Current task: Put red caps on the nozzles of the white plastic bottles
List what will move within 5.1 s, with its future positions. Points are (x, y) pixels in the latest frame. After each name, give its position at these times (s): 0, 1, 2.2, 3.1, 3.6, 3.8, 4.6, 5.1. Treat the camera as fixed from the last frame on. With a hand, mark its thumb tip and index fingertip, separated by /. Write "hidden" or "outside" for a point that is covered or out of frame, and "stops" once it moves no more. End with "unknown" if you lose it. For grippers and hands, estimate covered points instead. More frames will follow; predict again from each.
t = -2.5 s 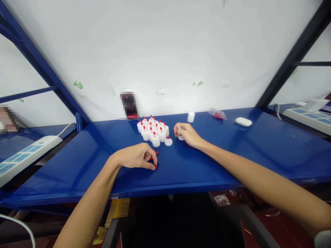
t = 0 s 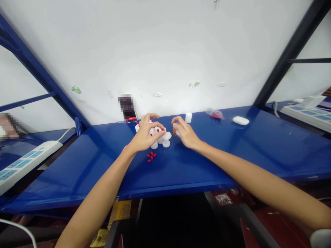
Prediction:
stack of white nozzle tops: (188, 118) (188, 118) (190, 127) (170, 151) (174, 154) (176, 151) (182, 141) (177, 145)
small red cap: hidden hidden (151, 158) (161, 151) (164, 154) (168, 143) (169, 145) (170, 145)
left hand: (165, 132)/(165, 131) (156, 130)/(158, 130) (150, 162)/(150, 159) (162, 154)/(163, 150) (170, 155)/(171, 155) (170, 144)/(170, 144) (168, 153)/(168, 150) (168, 149)/(171, 148)
right hand: (174, 125)/(172, 125) (206, 100)/(207, 107) (189, 123)/(185, 125) (166, 155)/(167, 157) (163, 154)/(175, 161) (170, 142)/(171, 153) (178, 129)/(177, 141) (176, 141)/(173, 147)

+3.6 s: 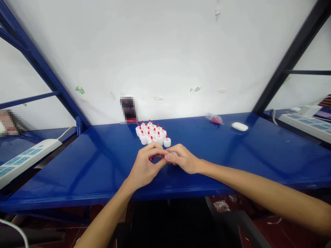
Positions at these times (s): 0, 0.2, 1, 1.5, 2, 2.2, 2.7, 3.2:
stack of white nozzle tops: (173, 156) (175, 153) (181, 144) (176, 148) (181, 145) (183, 143) (189, 140) (179, 143)
small red cap: (163, 156) (168, 146) (169, 147) (170, 148) (170, 151) (169, 151) (161, 146) (159, 146)
white plastic nozzle top: hidden hidden hidden (174, 147) (169, 149) (167, 149) (163, 151) (160, 150)
left hand: (170, 157)/(170, 158) (169, 147)/(169, 146) (167, 156)/(167, 153) (167, 152)/(170, 151) (170, 152)/(171, 152) (171, 153)/(172, 154) (160, 148)/(163, 146) (151, 160)/(154, 158)
right hand: (163, 156)/(173, 164) (169, 145)/(170, 156) (178, 133)/(177, 144) (176, 144)/(172, 150) (170, 149)/(172, 156) (167, 151)/(170, 156) (188, 133)/(181, 136) (176, 143)/(172, 144)

